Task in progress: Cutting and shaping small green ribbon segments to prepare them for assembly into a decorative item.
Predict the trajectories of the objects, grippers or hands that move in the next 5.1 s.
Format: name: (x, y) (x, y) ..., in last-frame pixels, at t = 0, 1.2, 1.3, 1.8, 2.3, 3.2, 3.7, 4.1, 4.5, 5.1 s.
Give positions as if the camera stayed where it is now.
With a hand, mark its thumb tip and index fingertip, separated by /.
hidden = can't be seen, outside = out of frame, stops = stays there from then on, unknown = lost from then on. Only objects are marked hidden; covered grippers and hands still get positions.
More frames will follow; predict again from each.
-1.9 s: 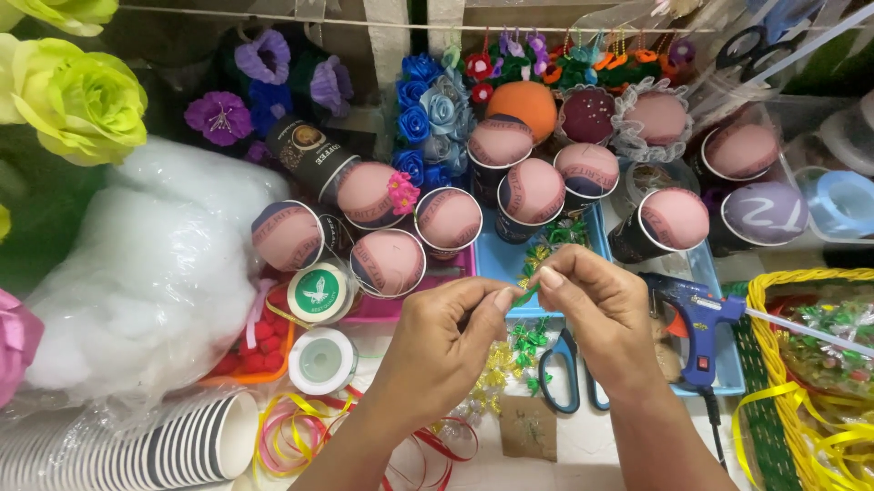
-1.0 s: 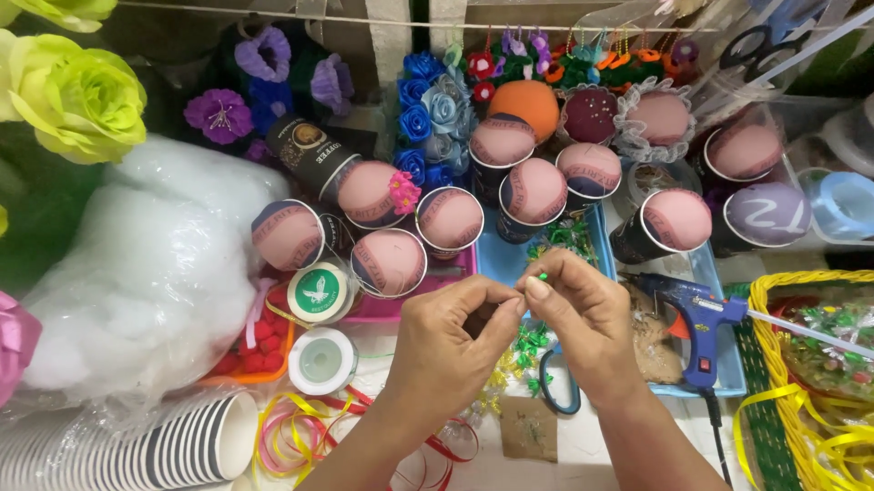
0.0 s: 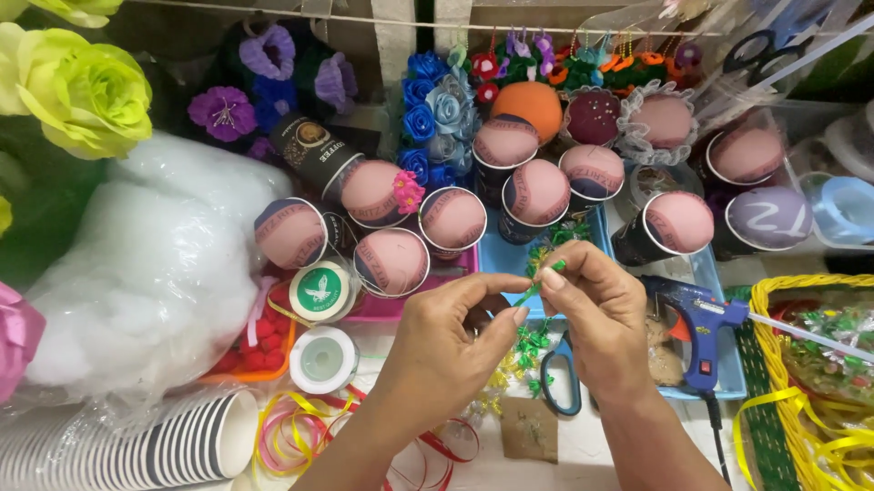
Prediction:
thin green ribbon: (538, 282) (514, 294) (512, 296) (533, 291) (516, 296) (486, 264) (513, 298) (523, 302) stops
left hand: (521, 313)/(533, 288) (508, 293)/(523, 293) (507, 292)/(521, 292) (523, 309)/(533, 312) (511, 295)/(526, 298) (479, 286)/(495, 263) (504, 312)/(507, 244) (518, 320)/(521, 289) (513, 310)/(522, 317) (513, 320)/(520, 328)
right hand: (548, 275)/(545, 287) (526, 302)/(523, 297) (526, 302)/(525, 296) (546, 287)/(551, 291) (523, 309)/(526, 300) (501, 347)/(493, 272) (516, 304)/(509, 298) (536, 287)/(542, 297) (539, 287)/(538, 298) (531, 290)/(532, 300)

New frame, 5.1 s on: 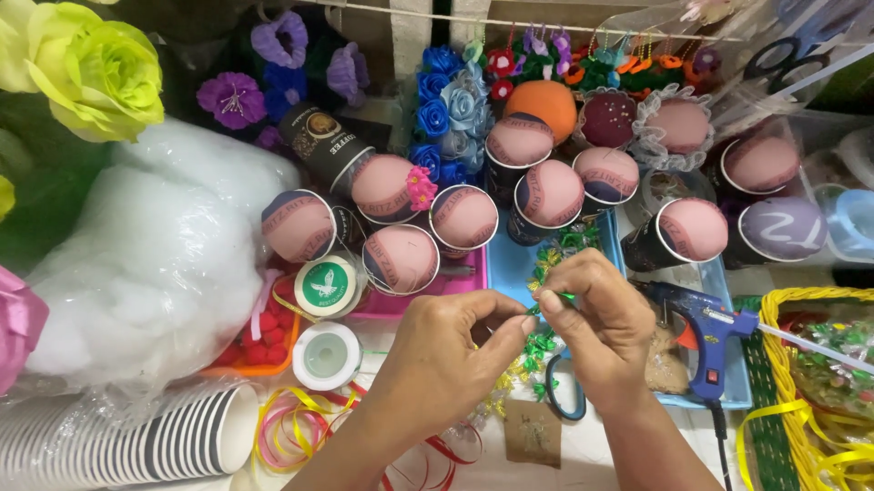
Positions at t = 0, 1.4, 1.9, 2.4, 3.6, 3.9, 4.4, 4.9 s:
thin green ribbon: (538, 308) (488, 266) (506, 285) (517, 310) (532, 302) (537, 300) (596, 277) (646, 271)
left hand: (527, 325)/(533, 332) (485, 284)/(505, 258) (501, 302)/(513, 240) (511, 317)/(525, 246) (517, 316)/(528, 324) (523, 317)/(534, 327) (501, 324)/(496, 327) (393, 347)/(421, 332)
right hand: (546, 295)/(546, 304) (497, 362)/(498, 261) (547, 289)/(507, 264) (524, 297)/(514, 304) (547, 281)/(539, 290) (552, 281)/(543, 287) (623, 259)/(612, 260) (687, 248)/(677, 260)

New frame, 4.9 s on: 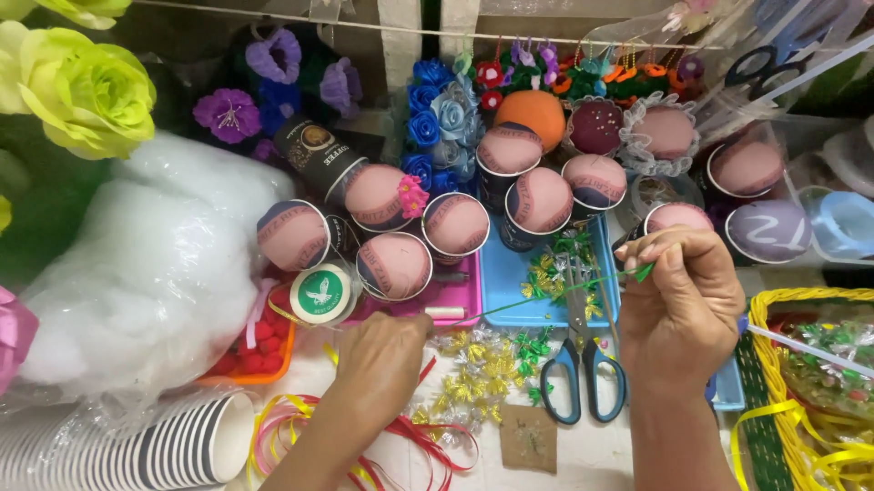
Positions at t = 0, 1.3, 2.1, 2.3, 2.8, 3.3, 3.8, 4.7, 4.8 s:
thin green ribbon: (631, 274) (535, 319) (529, 312) (522, 301) (532, 301) (514, 315) (503, 317) (477, 284) (486, 290)
left hand: (387, 354)/(414, 339) (537, 332)/(539, 332) (528, 328)/(527, 335) (518, 319)/(520, 327) (523, 330)/(532, 331) (508, 320)/(514, 340) (496, 308)/(516, 318) (479, 298)/(488, 290) (483, 301)/(490, 292)
right hand: (666, 250)/(657, 262) (547, 302)/(531, 316) (539, 298)/(522, 311) (531, 305)/(509, 303) (530, 297)/(532, 312) (524, 308)/(524, 311) (516, 312)/(505, 300) (511, 298)/(483, 279) (517, 297)/(490, 274)

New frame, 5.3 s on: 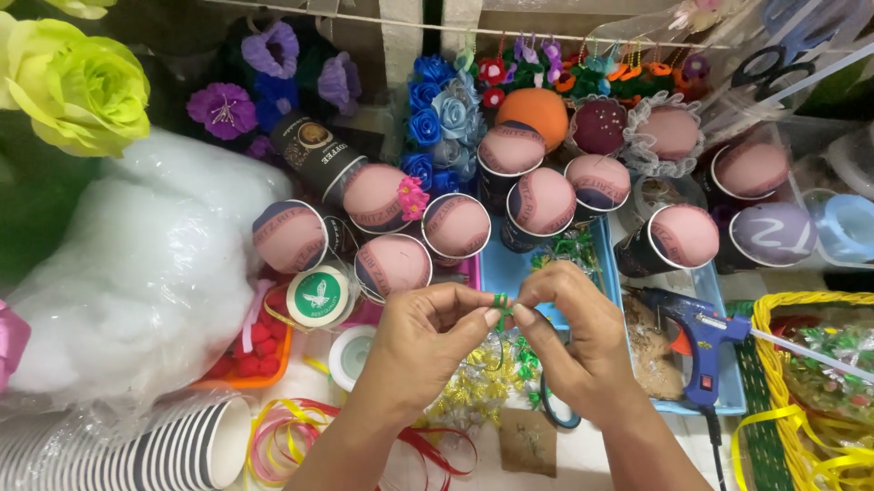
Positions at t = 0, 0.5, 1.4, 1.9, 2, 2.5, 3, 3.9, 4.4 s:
thin green ribbon: (501, 306) (506, 317) (512, 308) (516, 316) (521, 313) (536, 316) (527, 317) (506, 298) (497, 295)
left hand: (497, 314)/(503, 305) (504, 324)/(511, 316) (503, 317)/(492, 253) (515, 329)/(508, 263) (517, 331)/(510, 265) (533, 336)/(535, 328) (528, 327)/(531, 337) (503, 305)/(515, 313) (497, 322)/(500, 305)
right hand: (523, 307)/(521, 315) (528, 309)/(521, 314) (520, 312)/(510, 303) (524, 313)/(523, 324) (527, 311)/(528, 323) (544, 299)/(543, 312) (536, 312)/(537, 321) (516, 320)/(508, 305) (556, 399)/(500, 308)

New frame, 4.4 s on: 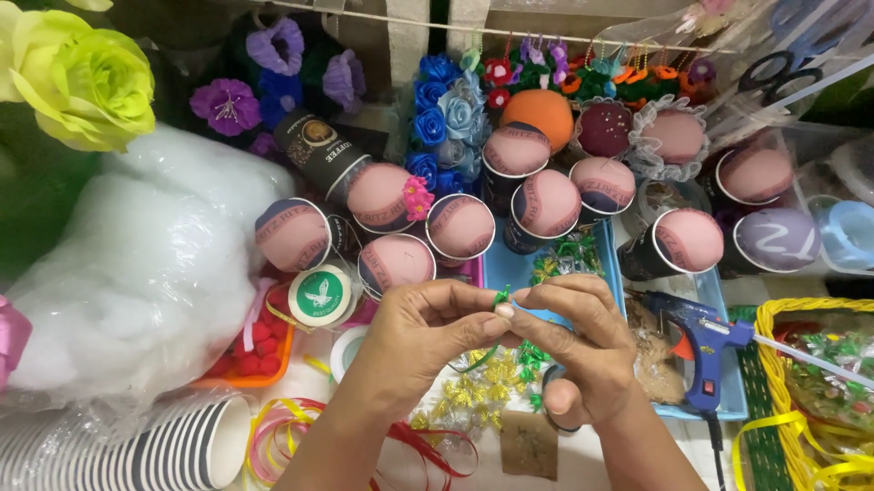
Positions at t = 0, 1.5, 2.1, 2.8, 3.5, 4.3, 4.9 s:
thin green ribbon: (503, 297) (513, 321) (511, 316) (511, 316) (518, 330) (520, 324) (504, 327)
left hand: (502, 325)/(505, 307) (518, 334)/(519, 329) (510, 328)/(513, 320) (509, 327)/(508, 325) (517, 342)/(519, 334) (522, 343)/(525, 331) (503, 309)/(522, 326)
right hand: (563, 404)/(505, 311) (533, 313)/(529, 316) (534, 314)/(521, 312) (534, 314)/(525, 305) (530, 324)/(522, 326) (537, 315)/(531, 313) (535, 319)/(521, 313)

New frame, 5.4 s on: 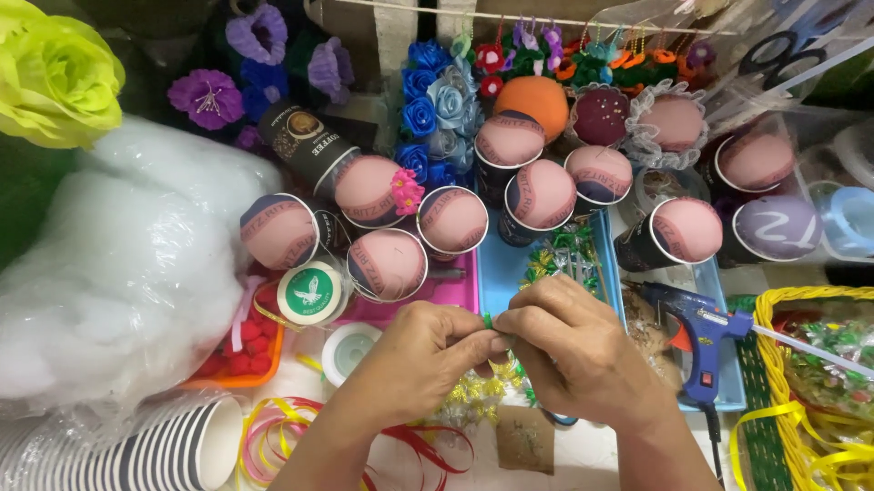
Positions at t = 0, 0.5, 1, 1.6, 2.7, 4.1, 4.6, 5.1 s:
thin green ribbon: (489, 325) (503, 348) (513, 344) (521, 347) (521, 337) (514, 336) (514, 332) (513, 329)
left hand: (506, 340)/(501, 366) (510, 364)/(501, 392) (514, 365)/(502, 379) (531, 364)/(542, 367) (514, 350)/(520, 365) (505, 347)/(500, 370) (514, 340)/(522, 346) (518, 334)/(522, 348)
right hand: (512, 326)/(500, 324) (523, 341)/(481, 328) (529, 330)/(508, 335) (531, 333)/(511, 336) (545, 323)/(536, 329) (518, 317)/(530, 337) (521, 322)/(531, 340) (525, 317)/(533, 333)

